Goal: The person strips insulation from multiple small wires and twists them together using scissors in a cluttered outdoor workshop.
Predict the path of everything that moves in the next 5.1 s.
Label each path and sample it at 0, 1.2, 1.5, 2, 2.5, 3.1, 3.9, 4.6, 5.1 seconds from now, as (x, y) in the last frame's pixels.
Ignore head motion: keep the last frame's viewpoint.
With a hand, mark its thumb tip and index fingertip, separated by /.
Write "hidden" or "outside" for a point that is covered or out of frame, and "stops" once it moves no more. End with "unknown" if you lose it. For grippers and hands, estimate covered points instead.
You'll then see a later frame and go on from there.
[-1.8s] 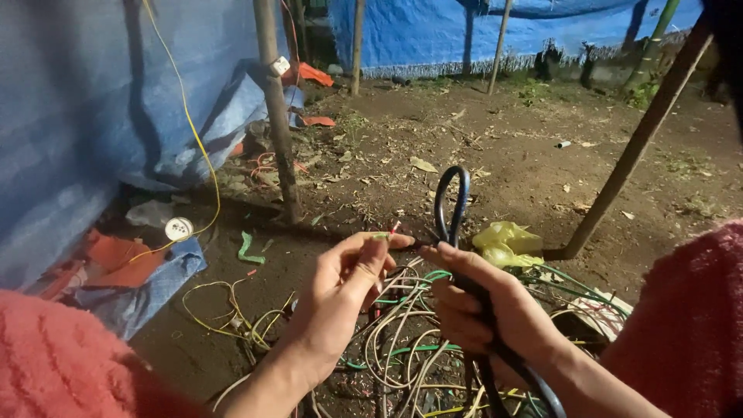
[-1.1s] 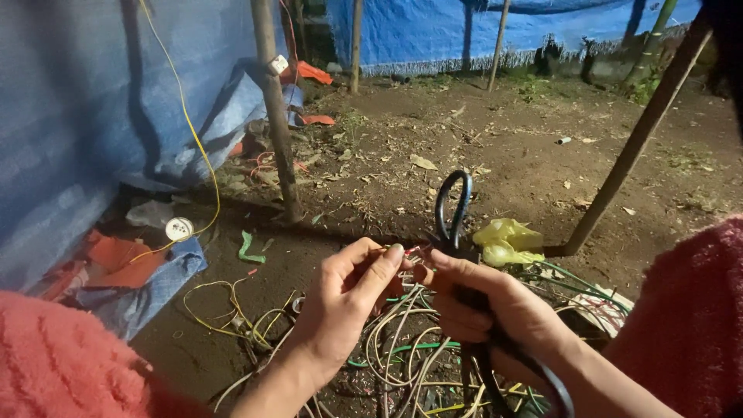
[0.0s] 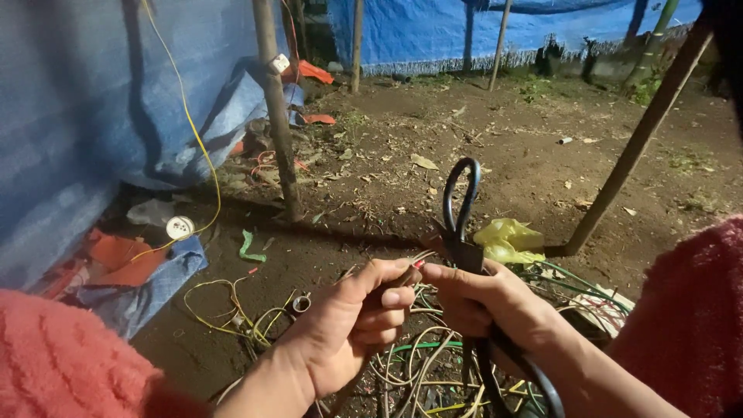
large black scissors: (474, 284) (479, 297) (479, 297) (481, 295) (481, 295) (477, 299) (467, 324) (489, 339) (472, 350)
grey-brown sheathed cable: (401, 280) (404, 279) (405, 280) (398, 287) (399, 284) (405, 284) (378, 359) (227, 323) (242, 406)
left hand: (395, 261)/(406, 268) (405, 282)/(408, 265) (401, 274)/(399, 270) (394, 272)/(401, 277) (400, 278)/(404, 269) (402, 282)/(403, 264) (410, 349)/(412, 349) (271, 294)/(273, 303) (265, 398)/(272, 399)
right hand: (436, 271)/(461, 291) (453, 262)/(439, 281) (453, 263)/(441, 280) (456, 261)/(441, 275) (453, 263)/(441, 274) (447, 261)/(436, 274) (426, 321)/(439, 333) (452, 317)/(455, 338) (439, 339)/(436, 360)

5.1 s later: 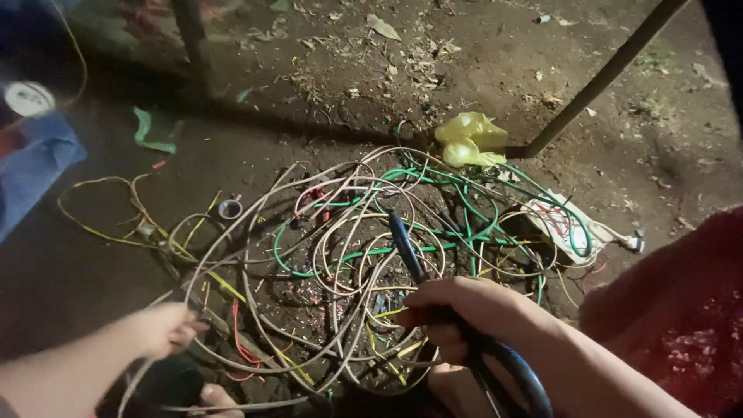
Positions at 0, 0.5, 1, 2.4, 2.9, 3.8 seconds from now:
large black scissors: (453, 316) (450, 314) (456, 314) (634, 196) (691, 308) (515, 219)
grey-brown sheathed cable: (151, 360) (286, 344) (344, 355) (501, 159) (508, 320) (461, 296)
left hand: (190, 323)/(198, 323) (269, 318)/(271, 338) (320, 349)/(319, 342) (208, 282)/(259, 269) (148, 252)/(168, 260) (292, 362)/(303, 337)
right hand: (412, 299)/(408, 326) (419, 297)/(414, 324) (424, 294)/(421, 320) (599, 178)/(566, 143) (644, 193)/(622, 191) (482, 185)/(444, 192)

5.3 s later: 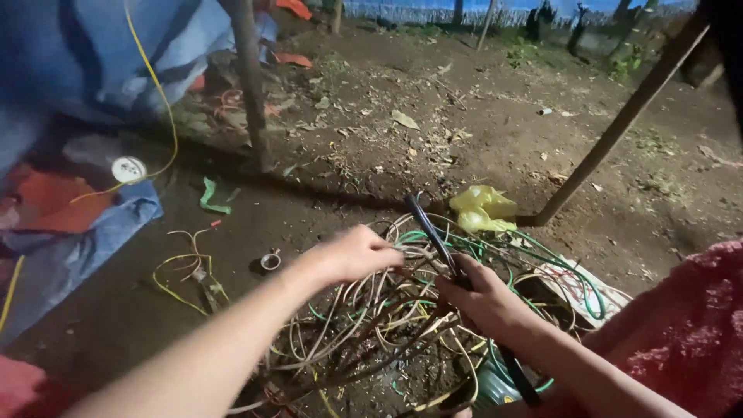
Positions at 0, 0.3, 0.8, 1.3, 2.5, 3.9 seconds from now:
large black scissors: (467, 288) (496, 277) (503, 271) (505, 281) (583, 236) (464, 338)
grey-brown sheathed cable: (412, 337) (440, 322) (462, 318) (427, 276) (497, 186) (443, 368)
grey-brown sheathed cable: (348, 290) (260, 213) (311, 272) (311, 272) (341, 303) (258, 198)
left hand: (397, 260)/(389, 270) (217, 211)/(214, 204) (371, 366)/(366, 379) (308, 267)/(270, 280) (358, 266)/(333, 248) outside/(25, 16)
right hand: (439, 283)/(440, 273) (467, 259)/(459, 261) (474, 269)/(471, 256) (460, 256)/(472, 238) (548, 191)/(506, 200) (448, 323)/(446, 329)

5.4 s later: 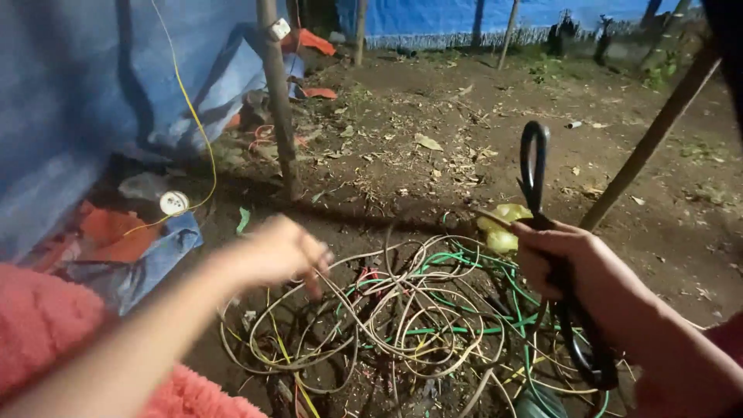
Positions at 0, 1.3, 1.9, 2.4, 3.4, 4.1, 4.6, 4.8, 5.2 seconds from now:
large black scissors: (555, 258) hidden (519, 333) stops
grey-brown sheathed cable: (536, 319) (490, 370) (483, 209) (476, 320) (462, 310) (464, 310) (496, 340) (494, 341) (485, 332)
grey-brown sheathed cable: (346, 304) (242, 323) (386, 361) (382, 283) (389, 269) (391, 263) (405, 264) (413, 265) (417, 261)
left hand: (321, 239)/(322, 263) (94, 205)/(84, 179) (441, 269)/(465, 293) (355, 193)/(376, 180) (380, 184)/(377, 163) (388, 198)/(390, 178) (402, 207)/(403, 171) (400, 210)/(403, 170) (404, 203)/(404, 177)
right hand: (527, 233)/(523, 244) (535, 331)/(535, 335) (462, 213)/(436, 188) (461, 225)/(437, 158) (480, 166)/(446, 170) (424, 215)/(406, 203) (421, 230)/(405, 223) (420, 228)/(403, 227) (424, 228)/(401, 217)

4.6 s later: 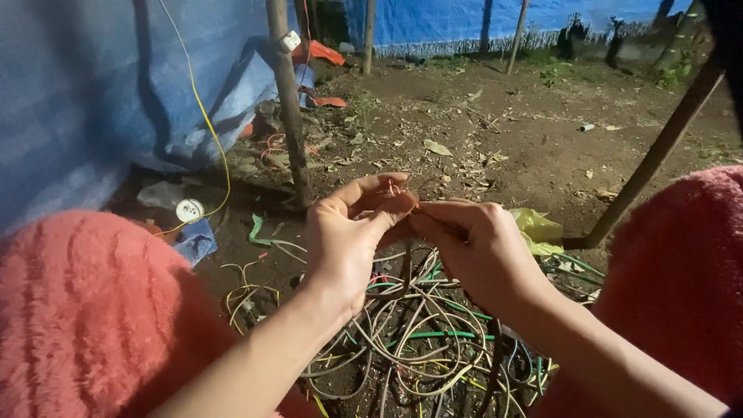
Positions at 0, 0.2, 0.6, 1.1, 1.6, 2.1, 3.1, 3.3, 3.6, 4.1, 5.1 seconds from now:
grey-brown sheathed cable: (497, 343) (494, 343) (486, 334) (474, 323) (480, 324) (474, 313) (474, 314) (473, 313) (467, 313) (466, 309) (461, 306)
grey-brown sheathed cable: (406, 267) (414, 267) (417, 264) (416, 259) (417, 259) (423, 261) (431, 256) (428, 255) (421, 255) stops
left hand: (403, 211)/(403, 176) (401, 214)/(403, 174) (404, 206)/(404, 181) (398, 199)/(393, 186) (394, 203)/(396, 183) (400, 199)/(403, 173) (411, 184)/(422, 170) (411, 182)/(414, 177) (397, 181)/(397, 172) (389, 173)/(399, 162) (394, 180)/(392, 174)
right hand: (421, 233)/(406, 226) (420, 231)/(403, 231) (424, 231)/(401, 221) (435, 204)/(418, 185) (427, 214)/(420, 196) (436, 204)/(424, 198) (450, 195)/(436, 202) (449, 194)/(436, 204) (442, 203)/(419, 196) (445, 202)/(427, 201) (426, 209)/(413, 175)

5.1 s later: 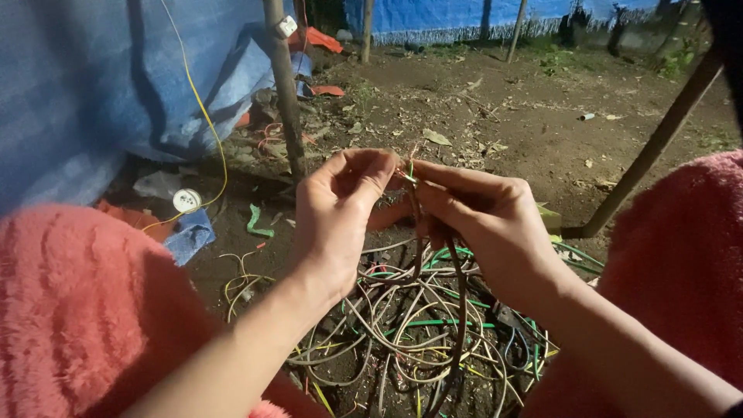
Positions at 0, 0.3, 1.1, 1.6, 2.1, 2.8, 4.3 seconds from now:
grey-brown sheathed cable: (462, 296) (466, 297) (472, 303) (473, 303) (477, 303) (478, 300) (455, 299)
grey-brown sheathed cable: (419, 244) (413, 247) (412, 250) (409, 250) (411, 255) (416, 254) (408, 256)
left hand: (395, 168)/(393, 162) (392, 170)/(395, 162) (378, 198)/(398, 175) (395, 190)/(405, 184) (390, 201)/(405, 187) (402, 196)/(407, 190) (401, 180)/(404, 177)
right hand: (427, 198)/(414, 163) (442, 174)/(419, 162) (427, 202)/(410, 178) (436, 184)/(427, 168) (435, 198)/(428, 196) (432, 198)/(424, 200) (432, 193)/(413, 192)

